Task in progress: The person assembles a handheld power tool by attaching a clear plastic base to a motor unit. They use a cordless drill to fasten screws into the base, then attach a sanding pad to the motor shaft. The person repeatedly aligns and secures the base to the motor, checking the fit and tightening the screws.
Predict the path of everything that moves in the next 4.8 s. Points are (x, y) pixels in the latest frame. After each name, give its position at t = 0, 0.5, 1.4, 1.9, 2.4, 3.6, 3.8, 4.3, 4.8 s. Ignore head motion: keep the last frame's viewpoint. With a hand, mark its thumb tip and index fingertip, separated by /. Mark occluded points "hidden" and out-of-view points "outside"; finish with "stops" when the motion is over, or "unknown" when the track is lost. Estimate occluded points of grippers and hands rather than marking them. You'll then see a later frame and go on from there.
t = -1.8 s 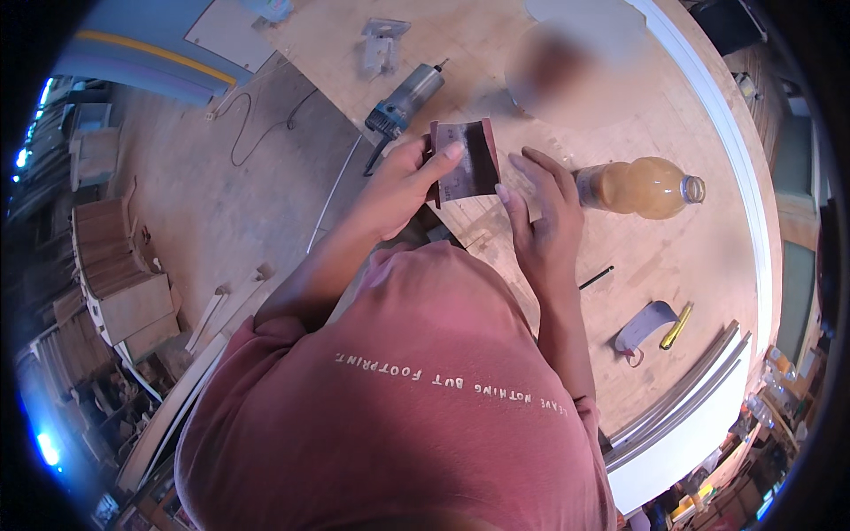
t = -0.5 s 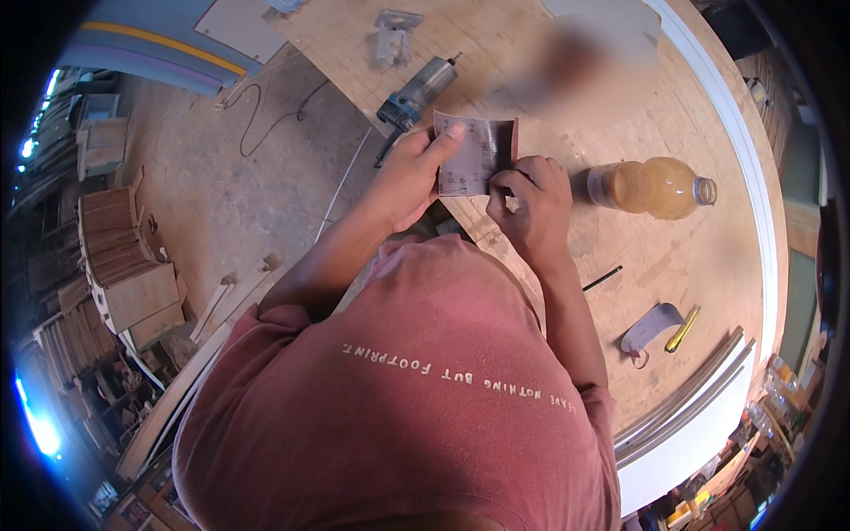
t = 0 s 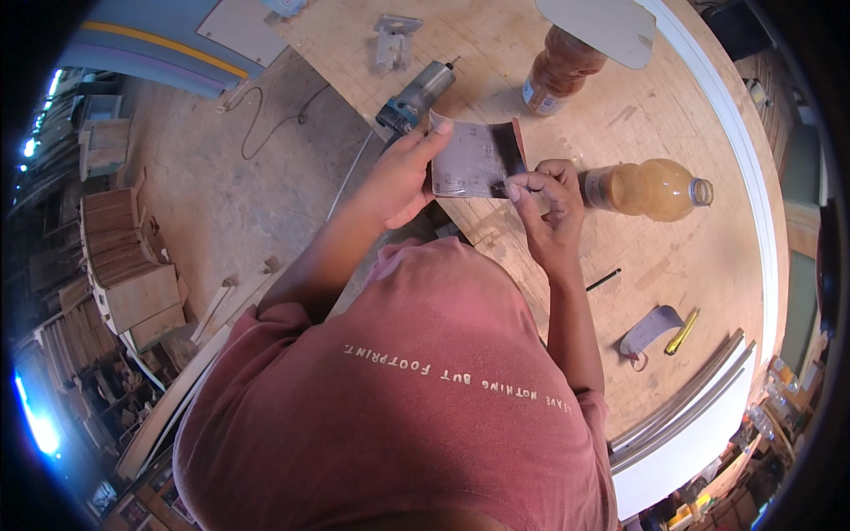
curled reddish sandpaper sheet: (477, 159) (451, 141) (495, 184) (491, 173) (484, 161) stops
left hand: (443, 121)/(463, 133) (434, 114)/(447, 122) (502, 171)/(481, 149) (494, 174)/(479, 142) (470, 169)/(459, 124) (321, 241)/(317, 235) (318, 247)/(315, 240) (296, 248)/(295, 244) (311, 207)/(309, 202)
right hand: (512, 191)/(515, 181) (573, 201)/(559, 198) (577, 285)/(567, 286) (570, 267)/(563, 275) (553, 259)/(563, 254) (404, 234)/(412, 242) (385, 246)/(394, 243) (369, 232)/(369, 246) (400, 200)/(402, 215)

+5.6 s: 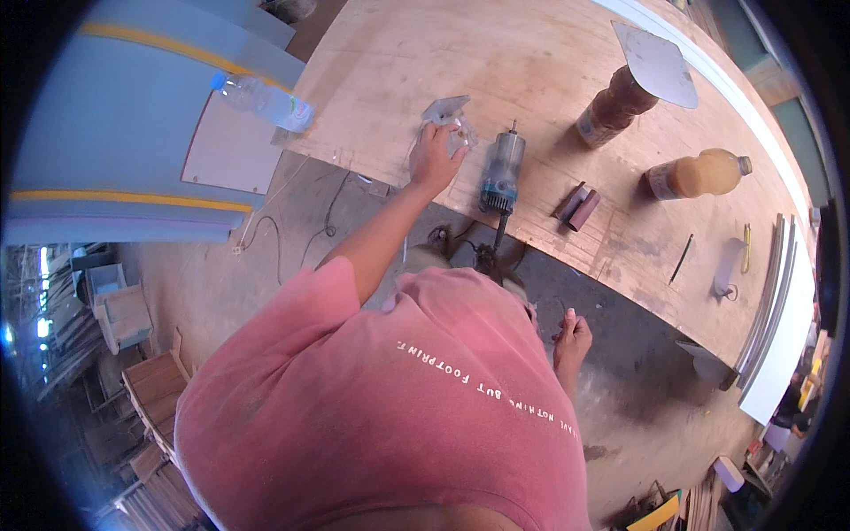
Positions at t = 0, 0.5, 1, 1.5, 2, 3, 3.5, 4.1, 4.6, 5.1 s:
clear plastic router base: (450, 125) (451, 128) (439, 121) (398, 99) (372, 100) (375, 105) (373, 116) (372, 122) (373, 132) (352, 135)
left hand: (464, 151)/(455, 126) (471, 156)/(456, 120) (451, 152)/(433, 119) (413, 143)/(392, 100) (389, 146)/(370, 101) (390, 156)/(369, 104) (390, 160)/(369, 115) (388, 161)/(372, 127) (386, 171)/(371, 134) (370, 171)/(348, 142)
right hand: (570, 310)/(563, 327) (551, 312)/(544, 323) (546, 302)/(539, 319) (510, 289)/(514, 283) (493, 314)/(501, 310) (504, 321)/(512, 330) (498, 311)/(504, 330) (486, 292)/(487, 307) (455, 218)/(468, 248) (397, 175)/(406, 189)

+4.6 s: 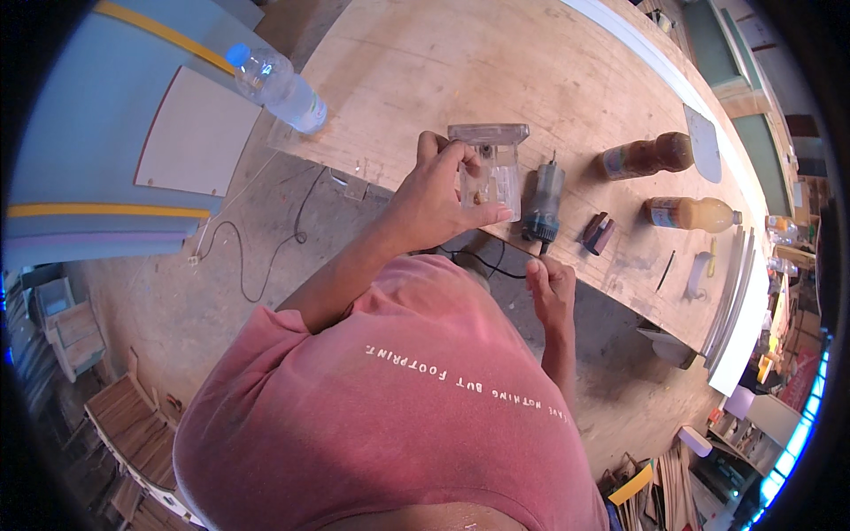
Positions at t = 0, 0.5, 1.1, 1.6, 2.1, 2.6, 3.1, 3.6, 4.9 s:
clear plastic router base: (489, 169) (461, 167) (449, 161) (442, 155) (453, 146) (444, 157) (488, 174) (337, 342) (208, 493)
left hand: (501, 216)/(471, 166) (479, 212)/(443, 171) (471, 208)/(431, 174) (467, 204)/(425, 169) (471, 206)/(444, 150) (454, 200)/(428, 157) (510, 224)/(474, 173) (392, 357)/(347, 345) (206, 490)/(212, 492)
right hand: (531, 256)/(533, 282) (519, 225)/(516, 236) (519, 215)/(501, 229) (494, 228)/(503, 223) (517, 210)/(498, 231) (514, 229)/(500, 252) (543, 237)/(523, 246) (430, 227)/(447, 252) unknown

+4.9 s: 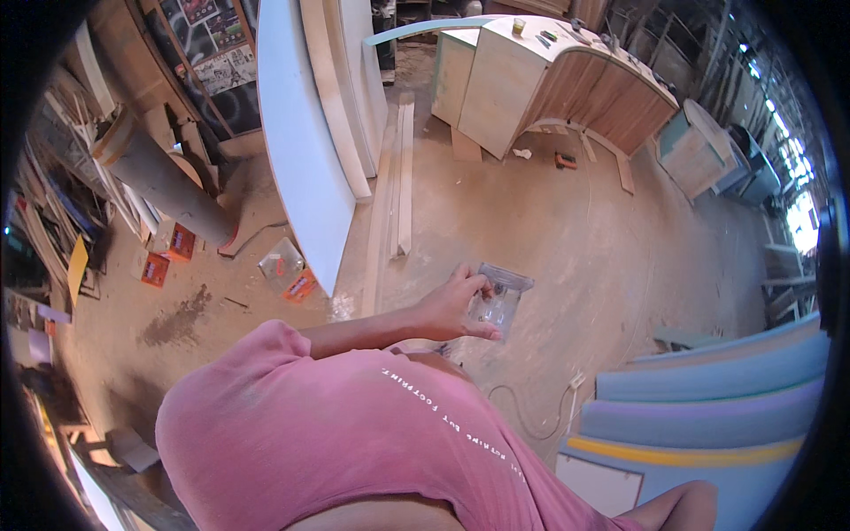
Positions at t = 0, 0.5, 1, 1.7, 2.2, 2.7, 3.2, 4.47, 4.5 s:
clear plastic router base: (495, 300) (567, 178) (612, 127) (628, 89) (617, 69) (624, 68) (623, 65) (631, 56) (631, 55)
left hand: (495, 337)/(487, 297) (577, 198)/(560, 182) (619, 137)/(606, 128) (635, 96)/(624, 90) (623, 75)/(614, 69) (631, 73)/(623, 68) (632, 70)/(623, 66) (640, 60)/(630, 56) (640, 60)/(631, 57)

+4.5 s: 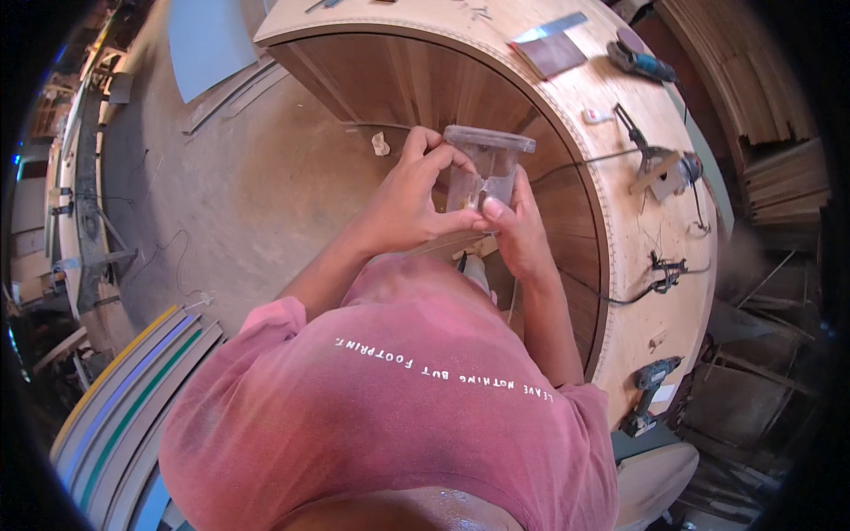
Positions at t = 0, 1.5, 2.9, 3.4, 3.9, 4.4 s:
clear plastic router base: (483, 173) (536, 202) (151, 282) (121, 252) (102, 233) (82, 206)
small plywood block: (656, 337) hidden (147, 226) (128, 211) (103, 203) (90, 177)
left hand: (484, 225)/(464, 169) (528, 190)/(518, 198) (153, 287)/(155, 287) (120, 258)/(126, 258) (100, 234)/(104, 236) (80, 205)/(84, 208)
right hand: (492, 198)/(493, 157) (651, 333)/(654, 345) (149, 234)/(153, 226) (126, 215)/(131, 211) (102, 205)/(104, 203) (89, 179)/(93, 176)

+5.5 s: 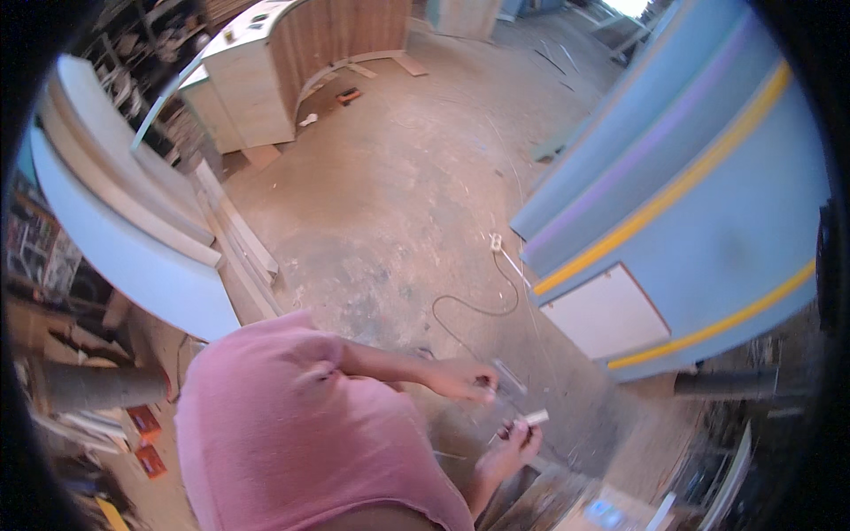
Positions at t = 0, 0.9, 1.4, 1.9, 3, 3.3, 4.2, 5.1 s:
clear plastic router base: (502, 386) (358, 60) (364, 13) outside (353, 8) (375, 14) (466, 119) (519, 437)
small plywood block: (534, 419) (360, 60) (360, 14) outside (354, 10) (380, 17) (482, 117) (539, 428)
blue and black cordless drill: outside outside outside outside outside outside (360, 106) (413, 477)
left hand: (488, 404)/(492, 393) (359, 61)/(364, 70) (364, 13)/(367, 16) outside (354, 6)/(350, 12) (377, 12)/(371, 19) (475, 114)/(473, 124) (530, 437)/(524, 437)
right hand: (523, 423)/(528, 418) (362, 63)/(366, 56) (368, 15)/(369, 8) outside outside (345, 0)/(338, 4) (380, 94)/(374, 113) (433, 470)/(434, 484)

